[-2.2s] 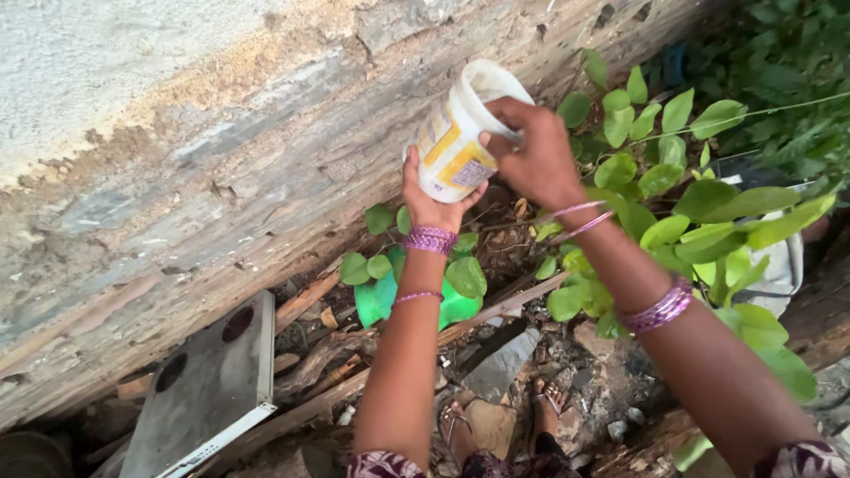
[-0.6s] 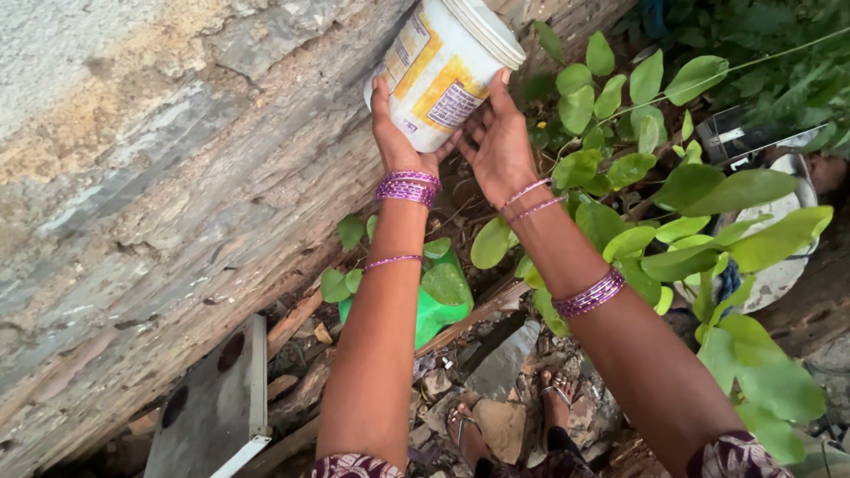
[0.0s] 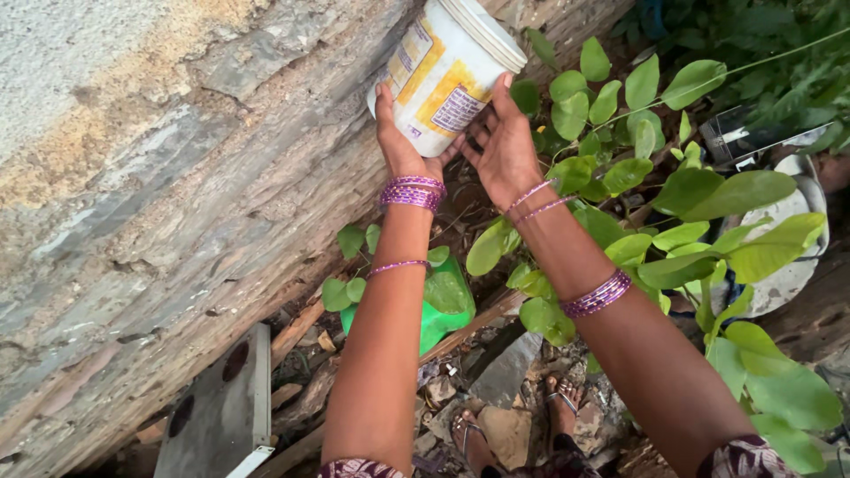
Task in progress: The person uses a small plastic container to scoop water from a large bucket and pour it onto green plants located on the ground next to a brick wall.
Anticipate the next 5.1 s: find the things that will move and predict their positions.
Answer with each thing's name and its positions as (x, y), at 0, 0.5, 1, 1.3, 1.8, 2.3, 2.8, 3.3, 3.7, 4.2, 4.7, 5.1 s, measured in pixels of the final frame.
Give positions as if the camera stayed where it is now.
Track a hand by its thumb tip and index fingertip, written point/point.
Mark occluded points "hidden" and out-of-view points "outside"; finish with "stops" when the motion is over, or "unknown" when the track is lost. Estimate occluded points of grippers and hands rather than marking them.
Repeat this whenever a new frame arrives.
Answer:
small white plastic container with yellow label: (445, 73) (443, 73) (445, 74) (447, 74) (444, 74) (440, 88) (432, 121) (419, 147) (419, 154) (421, 165) (428, 162) (442, 147)
left hand: (375, 87)/(425, 88) (374, 86)/(424, 85) (375, 86)/(425, 87) (376, 85)/(427, 86) (375, 81)/(424, 84) (371, 98)/(421, 99) (364, 134)/(411, 132) (354, 160)/(400, 154) (354, 169)/(398, 162) (356, 183)/(401, 175) (364, 177)/(406, 172) (378, 162)/(412, 156)
right hand: (509, 78)/(476, 82) (507, 77)/(472, 83) (508, 79)/(473, 85) (511, 78)/(475, 84) (510, 75)/(474, 81) (504, 96)/(468, 100) (492, 132)/(459, 133) (480, 161)/(445, 160) (479, 167)/(445, 168) (481, 175)/(446, 176) (489, 172)/(457, 172) (505, 165)/(466, 166)

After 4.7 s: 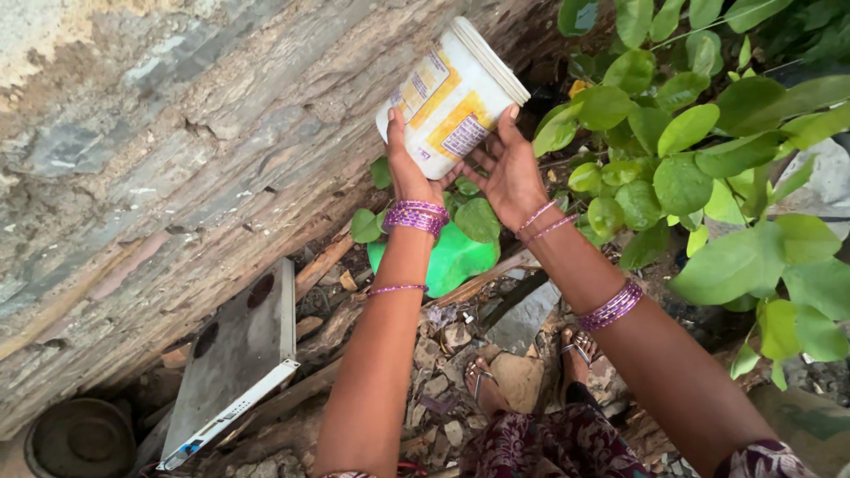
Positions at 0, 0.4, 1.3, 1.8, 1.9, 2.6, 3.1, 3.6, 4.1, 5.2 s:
small white plastic container with yellow label: (450, 100) (465, 84) (494, 37) (501, 31) (502, 29) (505, 29) (489, 34) (450, 66) (443, 69) (481, 46)
left hand: (387, 113)/(427, 113) (401, 97)/(433, 98) (433, 38)/(451, 47) (440, 31)/(450, 42) (441, 30)/(447, 37) (444, 24)/(451, 27) (423, 35)/(455, 48) (390, 65)/(403, 69) (390, 64)/(395, 67) (425, 34)/(432, 40)
right hand: (512, 106)/(478, 112) (529, 99)/(488, 107) (564, 53)/(520, 61) (568, 51)/(527, 58) (572, 48)/(528, 57) (572, 52)/(526, 61) (559, 52)/(511, 64) (511, 85)/(471, 97) (503, 91)/(470, 101) (541, 89)/(504, 90)

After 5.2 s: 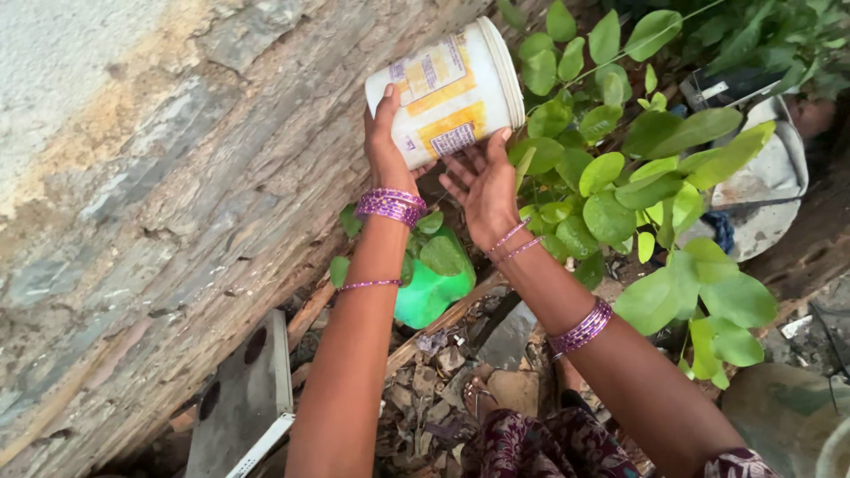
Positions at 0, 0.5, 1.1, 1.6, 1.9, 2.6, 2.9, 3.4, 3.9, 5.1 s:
small white plastic container with yellow label: (445, 93) (445, 75) (400, 85) (412, 31) (421, 28) (407, 155) (404, 226) (472, 298) (516, 319) (548, 359)
left hand: (386, 91)/(397, 90) (388, 75)/(391, 69) (342, 104)/(369, 102) (379, 11)/(318, 52) (393, 12)/(321, 32) (350, 187)/(380, 163) (347, 262)/(377, 230) (425, 322)/(430, 296) (466, 327)/(472, 314) (494, 351)/(508, 332)
right hand: (507, 130)/(475, 129) (509, 106)/(472, 109) (459, 98)/(429, 109) (477, 39)/(442, 63) (484, 43)/(446, 62) (452, 167)/(447, 160) (458, 236)/(451, 225) (538, 279)/(498, 269) (578, 304)/(541, 294) (614, 354)/(579, 336)

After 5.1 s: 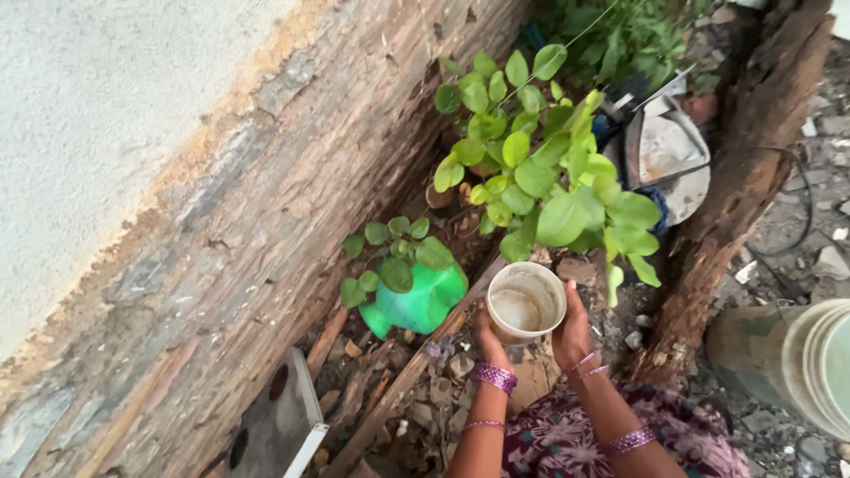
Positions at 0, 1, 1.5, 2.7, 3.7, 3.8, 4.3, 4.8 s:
small white plastic container with yellow label: (525, 303) (668, 341) outside (825, 376) outside outside outside outside
left hand: (480, 303)/(492, 294) (614, 341)/(616, 326) (809, 325)/(781, 311) (834, 351)/(794, 347) (830, 367)/(819, 336) (837, 371)/(831, 337) outside outside
right hand: (572, 283)/(545, 277) (730, 326)/(699, 311) outside outside/(846, 373) outside outside outside outside

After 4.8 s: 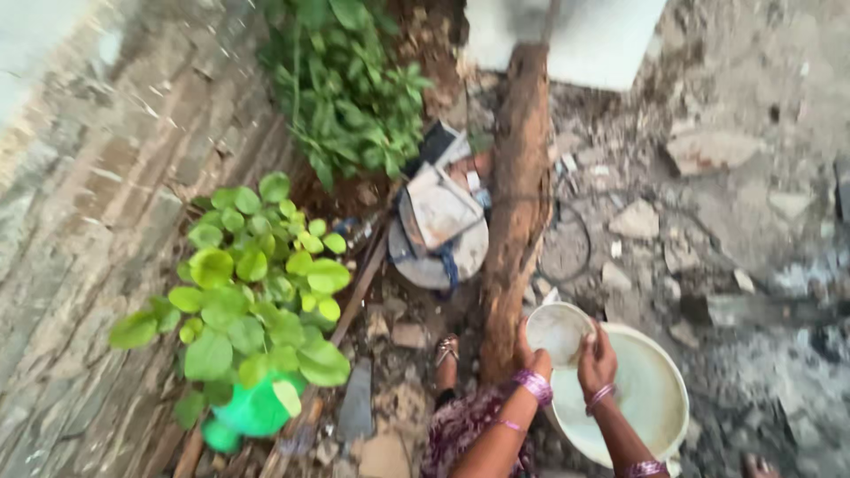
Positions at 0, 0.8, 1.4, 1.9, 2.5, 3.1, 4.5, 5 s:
small white plastic container with yellow label: (558, 335) (433, 256) (404, 216) (399, 200) (394, 164) (423, 122) (422, 106) (410, 109)
left hand: (539, 350)/(526, 312) (424, 276)/(407, 250) (393, 236)/(376, 213) (391, 222)/(371, 200) (386, 184)/(364, 164) (424, 145)/(392, 138) (426, 125)/(400, 133) (411, 125)/(389, 124)
right hand: (588, 331)/(591, 318) (455, 242)/(455, 233) (424, 198)/(425, 188) (421, 181)/(421, 171) (416, 143)/(415, 132) (439, 92)/(435, 90) (429, 74)/(424, 70) (422, 85)/(416, 78)

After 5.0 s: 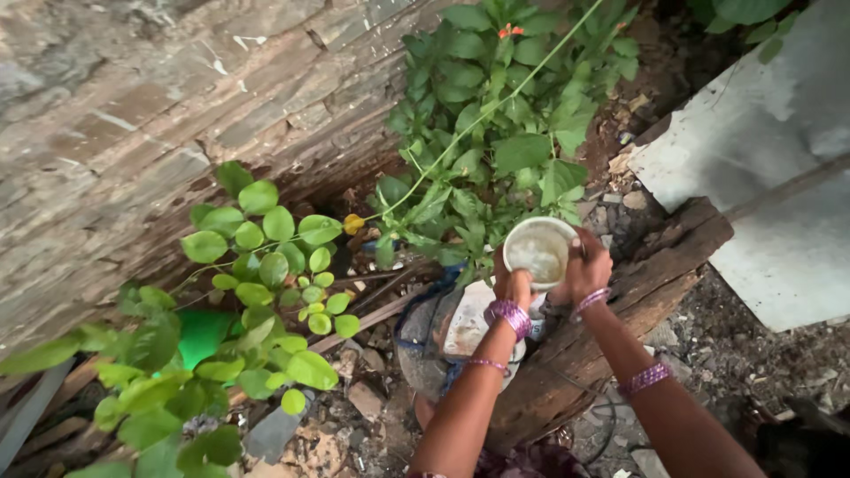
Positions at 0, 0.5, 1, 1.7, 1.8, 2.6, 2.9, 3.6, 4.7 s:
small white plastic container with yellow label: (541, 255) (544, 219) (541, 216) (601, 188) (603, 182) (613, 159) (634, 118) (624, 95) (590, 74)
left hand: (526, 275)/(503, 244) (520, 216)/(503, 199) (526, 232)/(511, 218) (592, 201)/(562, 180) (582, 189)/(564, 188) (599, 155)/(588, 155) (615, 129)/(609, 131) (605, 97)/(607, 104) (594, 69)/(572, 66)
right hand: (577, 245)/(576, 227) (571, 202)/(585, 193) (584, 199)/(584, 193) (657, 209)/(602, 190) (652, 202)/(603, 185) (652, 167)/(617, 149) (682, 129)/(642, 112) (677, 105)/(637, 91) (644, 71)/(601, 67)

